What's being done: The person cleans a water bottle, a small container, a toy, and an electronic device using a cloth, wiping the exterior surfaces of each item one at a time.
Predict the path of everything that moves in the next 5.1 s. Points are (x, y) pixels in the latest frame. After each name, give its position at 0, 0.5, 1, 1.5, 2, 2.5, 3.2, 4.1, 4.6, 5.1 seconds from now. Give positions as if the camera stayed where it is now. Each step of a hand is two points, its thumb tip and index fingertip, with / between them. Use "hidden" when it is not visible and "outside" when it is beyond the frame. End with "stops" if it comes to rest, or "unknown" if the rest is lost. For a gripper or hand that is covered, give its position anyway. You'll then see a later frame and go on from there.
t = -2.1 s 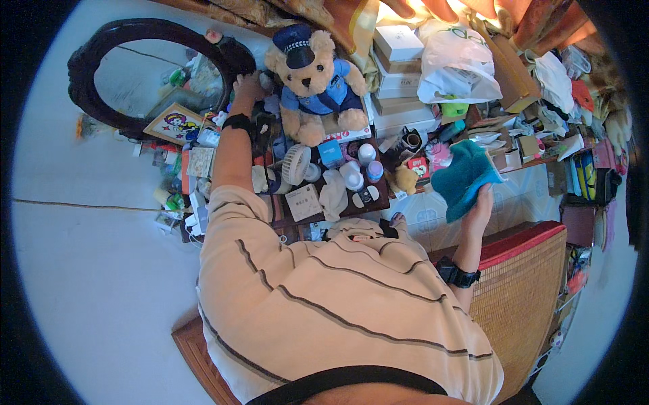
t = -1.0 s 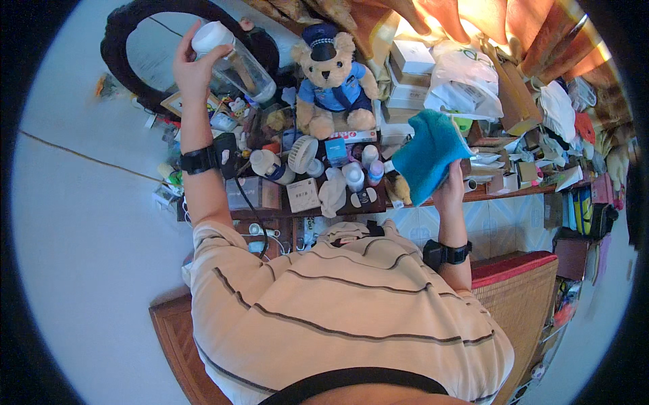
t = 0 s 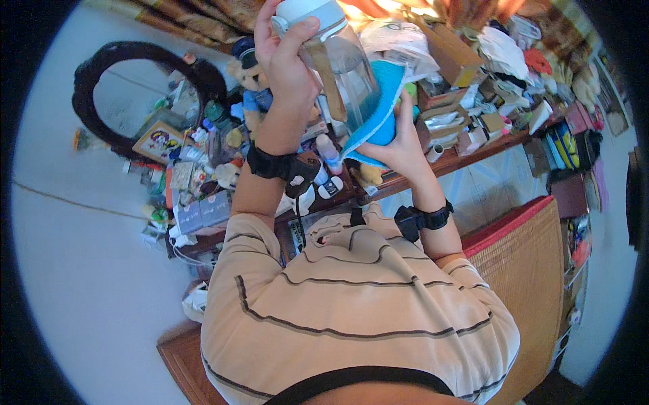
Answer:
blue cleaning cloth: (381, 109) (404, 185) (418, 151) (491, 127) (426, 165) (494, 121) (416, 159) (431, 142) (431, 135) (413, 184)
clear water bottle with white lid: (338, 63) (403, 102) (392, 75) (423, 89) (424, 105) (408, 97) (409, 93) (404, 85) (403, 82) (433, 130)
left hand: (307, 22)/outside (372, 31)/(396, 26) (357, 27)/(359, 21) (368, 45)/(383, 39) (392, 84)/(378, 36) (328, 75)/(362, 49) (373, 63)/(356, 17) (364, 52)/(382, 47) (360, 41)/(385, 37) (408, 70)/(446, 74)
right hand: (361, 139)/(390, 89) (422, 138)/(388, 132) (438, 118)/(416, 116) (450, 139)/(454, 120) (457, 119)/(425, 116) (462, 150)/(455, 125) (444, 113)/(411, 110) (457, 109)/(431, 105) (427, 145)/(433, 112) (421, 159)/(401, 157)

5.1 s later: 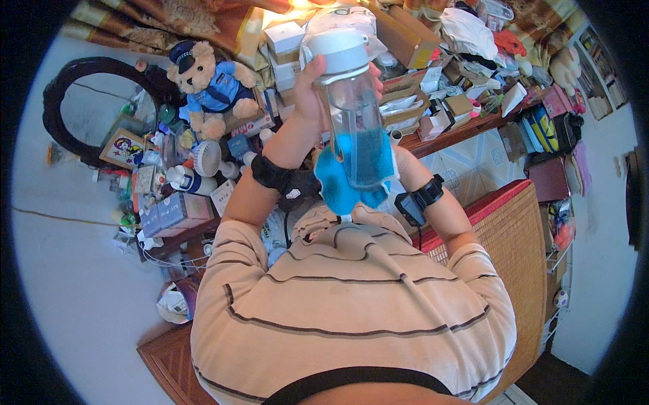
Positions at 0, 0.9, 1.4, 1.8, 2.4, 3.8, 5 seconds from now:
blue cleaning cloth: (350, 174) (377, 117) (373, 147) (365, 125) (384, 102) (425, 102) (421, 105)
clear water bottle with white lid: (352, 113) (362, 86) (375, 132) (383, 100) (399, 86) (418, 98) (413, 102)
left hand: (311, 52)/(369, 50) (385, 73)/(366, 53) (385, 99)/(396, 85) (331, 74)/(334, 63) (367, 137)/(348, 96) (379, 139)/(363, 84) (374, 159)/(381, 128)
right hand: (357, 147)/(336, 147) (350, 130)/(367, 97) (375, 145)/(361, 114) (388, 103)/(376, 93) (417, 79)/(400, 70) (448, 87)/(439, 72) (452, 94)/(432, 67)

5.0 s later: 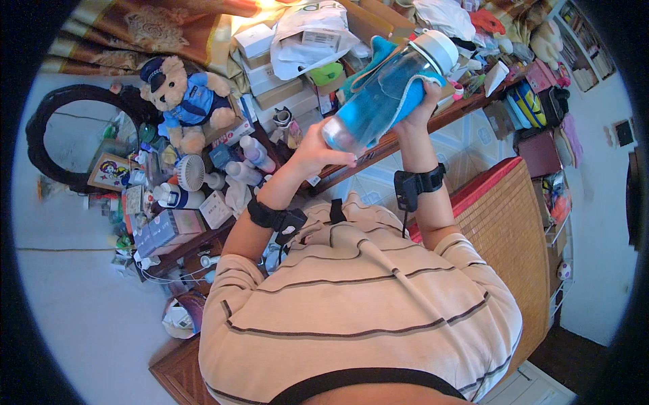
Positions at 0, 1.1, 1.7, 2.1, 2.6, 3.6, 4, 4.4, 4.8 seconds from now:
blue cleaning cloth: (398, 96) (393, 95) (341, 103) (346, 96) (353, 110) (405, 116) (450, 71) (440, 28) (386, 65)
clear water bottle with white lid: (388, 93) (387, 80) (385, 73) (379, 59) (372, 68) (369, 106) (364, 100) (372, 109) (355, 108)
left hand: (354, 157)/(359, 124) (358, 139)/(334, 88) (297, 88)/(317, 78) (353, 130)/(318, 82) (308, 114)/(320, 99) (353, 171)/(361, 138) (347, 159)/(340, 130) (346, 159)/(337, 128) (345, 156)/(336, 126)
right hand: (429, 81)/(406, 55) (426, 71)/(387, 53) (345, 97)/(346, 81) (353, 78)/(352, 72) (369, 89)/(364, 74) (418, 85)/(397, 79) (465, 68)/(455, 55) (455, 21)/(446, 8) (376, 70)/(379, 51)

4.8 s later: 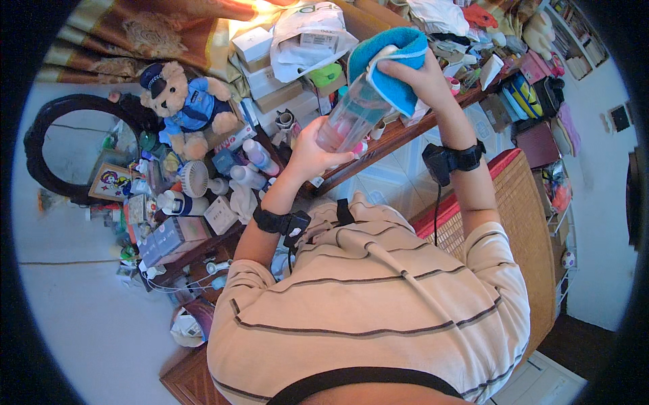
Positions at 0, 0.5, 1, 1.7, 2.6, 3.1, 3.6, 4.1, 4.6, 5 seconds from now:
blue cleaning cloth: (390, 63) (394, 74) (391, 70) (377, 62) (377, 62) (355, 59) (360, 58) (363, 60) (347, 73) (281, 112)
clear water bottle with white lid: (360, 106) (352, 98) (368, 121) (350, 116) (356, 118) (347, 119) (323, 112) (329, 108) (337, 120) (292, 127)
left hand: (353, 155)/(342, 125) (323, 131)/(306, 98) (346, 177)/(351, 143) (344, 162)/(341, 139) (344, 171)/(338, 142) (325, 182)/(341, 153) (321, 156)/(305, 128) (321, 151)/(293, 121) (325, 176)/(308, 142) (306, 191)/(284, 155)
right hand: (382, 68)/(382, 50) (392, 58)/(392, 57) (424, 73)/(407, 48) (380, 52)/(379, 49) (398, 61)/(386, 44) (389, 71)/(369, 43) (342, 68)/(349, 50) (364, 45)/(361, 47) (377, 47)/(359, 50) (320, 62)/(296, 67)

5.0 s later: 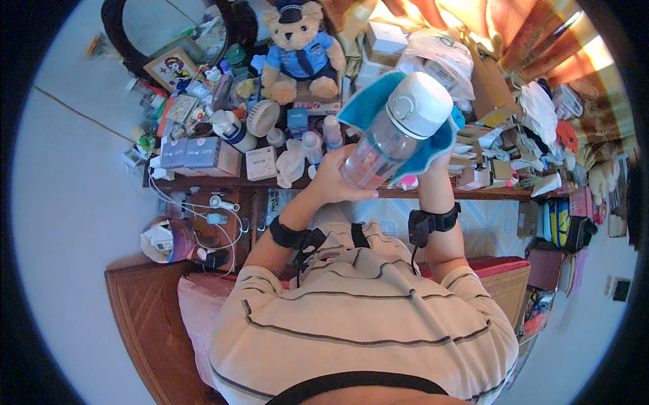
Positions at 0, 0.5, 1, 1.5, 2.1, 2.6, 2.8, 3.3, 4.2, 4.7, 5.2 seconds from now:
blue cleaning cloth: (396, 119) (364, 138) (352, 131) (335, 106) (390, 145) (392, 160) (396, 161) (395, 164) (389, 169) stops
clear water bottle with white lid: (393, 137) (357, 103) (328, 94) (269, 54) (195, 10) (232, 25) (239, 31) (245, 38) (258, 52) stops
left hand: (372, 198)/(370, 155) (358, 175)/(353, 131) (306, 92)/(312, 61) (291, 66)/(293, 36) (207, 6)/outside (248, 19)/(234, 6) (255, 27)/(243, 13) (260, 33)/(251, 18) (273, 58)/(264, 44) (259, 49)/(256, 39) (243, 60)/(241, 49)
right hand: (454, 105)/(432, 93) (367, 142)/(362, 116) (331, 142)/(345, 101) (311, 118)/(323, 80) (388, 135)/(390, 135) (394, 148)/(393, 148) (398, 149)/(397, 149) (397, 152)/(398, 153) (390, 159)/(389, 158) stops

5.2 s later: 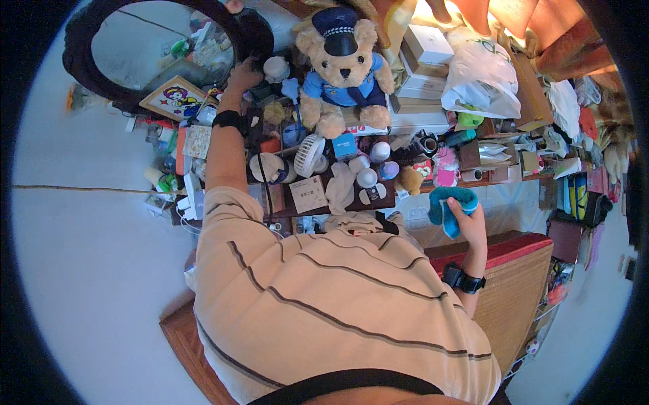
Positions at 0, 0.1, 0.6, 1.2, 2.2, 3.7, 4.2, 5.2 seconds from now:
blue cleaning cloth: (451, 208) (452, 209) (445, 204) (447, 186) (477, 194) (533, 235) (526, 245) (544, 250)
green water bottle: (249, 77) (248, 75) (242, 61) (243, 63) (551, 230) (557, 230) (569, 254) (566, 254)
left hand: (259, 74)/(252, 60) (260, 75)/(253, 58) (230, 55)/(219, 35) (201, 40)/(162, 16) (510, 116)/(519, 71) (545, 200)/(543, 182) (556, 231)/(563, 211) (563, 243)/(570, 223)
right hand: (451, 200)/(448, 196) (452, 201)/(449, 196) (445, 195)/(442, 192) (456, 184)/(450, 176) (502, 197)/(494, 157) (512, 249)/(551, 228) (527, 252)/(531, 226) (555, 262)/(555, 236)

